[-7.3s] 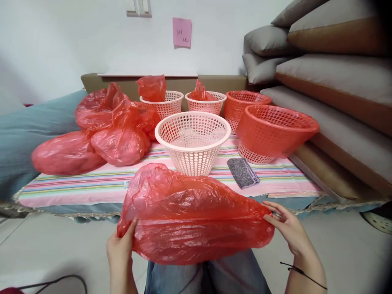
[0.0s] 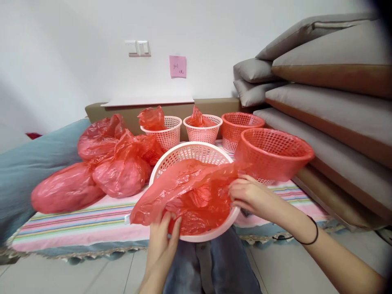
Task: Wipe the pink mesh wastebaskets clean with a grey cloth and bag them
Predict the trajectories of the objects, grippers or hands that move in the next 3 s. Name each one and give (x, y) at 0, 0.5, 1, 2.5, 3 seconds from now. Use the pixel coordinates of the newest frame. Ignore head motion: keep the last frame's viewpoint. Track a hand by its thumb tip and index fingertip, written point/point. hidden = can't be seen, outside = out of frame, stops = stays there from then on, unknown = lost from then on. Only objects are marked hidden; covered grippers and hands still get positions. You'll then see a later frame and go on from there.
red plastic bag: (190, 194) (192, 168) (192, 175) (192, 172) (196, 182)
pink mesh wastebasket: (195, 189) (197, 176) (195, 174) (193, 177) (197, 183)
left hand: (178, 218)/(177, 220) (172, 204)/(172, 206) (166, 203)/(167, 206) (165, 152)/(172, 148) (172, 156)/(176, 155)
right hand: (230, 202)/(233, 203) (234, 179)/(229, 181) (233, 181)/(229, 181) (201, 138)/(205, 144) (212, 133)/(206, 145)

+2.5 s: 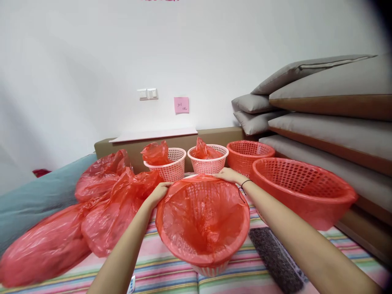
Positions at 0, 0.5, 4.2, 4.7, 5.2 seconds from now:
red plastic bag: (203, 219) (210, 241) (207, 227) (207, 228) (213, 235)
pink mesh wastebasket: (205, 224) (211, 241) (207, 231) (207, 230) (212, 236)
left hand: (170, 192)/(178, 187) (178, 201)/(182, 199) unknown
right hand: (211, 173)/(216, 180) (224, 171)/(217, 184) (255, 243)/(256, 237) (242, 242)/(239, 239) unknown

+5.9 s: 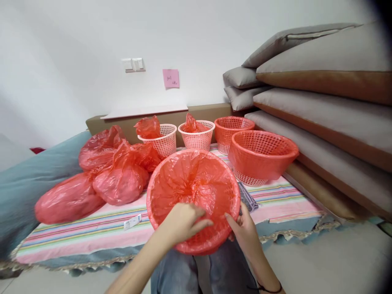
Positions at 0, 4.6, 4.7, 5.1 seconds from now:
red plastic bag: (194, 198) (178, 194) (177, 190) (188, 196)
pink mesh wastebasket: (194, 201) (178, 196) (178, 192) (188, 197)
left hand: (211, 223)/(206, 222) (189, 183)/(184, 180) (183, 193)/(179, 186) (174, 230)/(176, 232)
right hand: (223, 211)/(229, 199) (194, 227)/(191, 207) (198, 215)/(193, 204) (220, 216)/(215, 216)

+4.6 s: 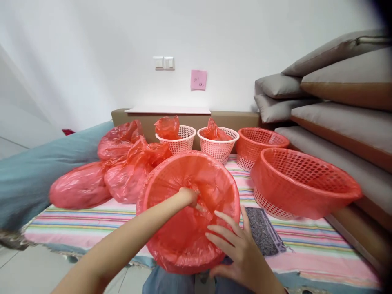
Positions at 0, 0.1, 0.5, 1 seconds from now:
red plastic bag: (190, 209) (190, 206) (205, 220) (222, 243)
pink mesh wastebasket: (190, 212) (190, 207) (204, 222) (222, 245)
left hand: (202, 197)/(196, 191) (195, 209)/(191, 199) (182, 266)/(184, 266) outside
right hand: (208, 265)/(206, 236) (215, 250)/(210, 233) (246, 263)/(239, 259) (209, 223)/(205, 216)

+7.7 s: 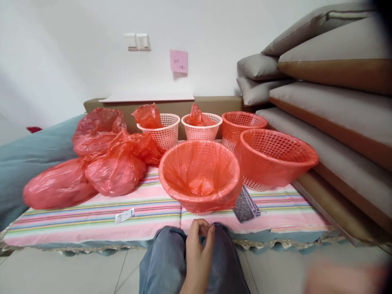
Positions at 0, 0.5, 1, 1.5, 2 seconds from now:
left hand: (210, 225)/(210, 230) (219, 207)/(218, 187) (218, 208)/(217, 187) stops

